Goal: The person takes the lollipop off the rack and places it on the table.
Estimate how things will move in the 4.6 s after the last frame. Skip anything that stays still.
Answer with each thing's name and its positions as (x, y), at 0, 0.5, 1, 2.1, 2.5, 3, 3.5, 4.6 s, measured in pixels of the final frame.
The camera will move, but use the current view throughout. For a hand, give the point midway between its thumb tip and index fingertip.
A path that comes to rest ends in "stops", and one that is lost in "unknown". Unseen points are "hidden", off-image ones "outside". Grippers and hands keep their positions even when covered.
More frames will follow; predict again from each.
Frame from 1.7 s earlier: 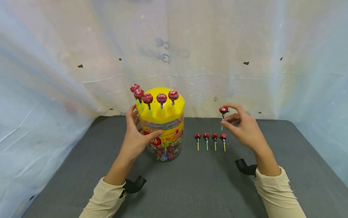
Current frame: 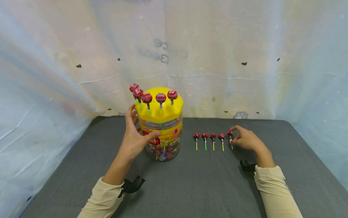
left hand: (144, 116) (144, 116) (144, 116) (142, 115) (138, 111) (140, 110) (140, 111) (143, 116)
right hand: (228, 138) (229, 140) (227, 140) (227, 133) (204, 124) (179, 127) (178, 127) (180, 123)

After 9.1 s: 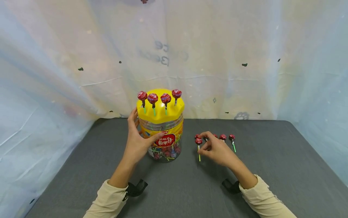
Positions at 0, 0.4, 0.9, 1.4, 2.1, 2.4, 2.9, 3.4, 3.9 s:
red lollipop with yellow stick: (198, 146) (199, 151) (199, 157) stops
right hand: (196, 146) (197, 151) (197, 156) (196, 157) (196, 156) (196, 156) (197, 152) (182, 123) (179, 120)

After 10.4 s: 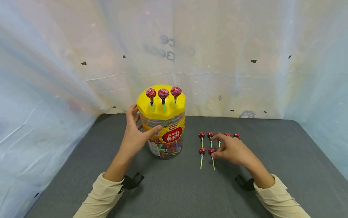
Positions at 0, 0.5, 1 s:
right hand: (210, 149) (194, 130) (182, 122)

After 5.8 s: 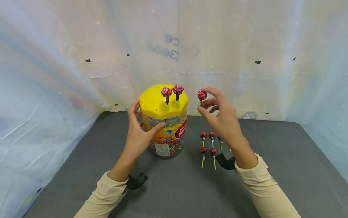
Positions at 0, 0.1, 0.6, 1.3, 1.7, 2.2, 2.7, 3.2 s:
red lollipop with green stick: (201, 100) (204, 104) (211, 128) (224, 143) (225, 153) (224, 156) stops
right hand: (198, 99) (201, 104) (207, 128) (221, 144) (220, 152) (220, 156) stops

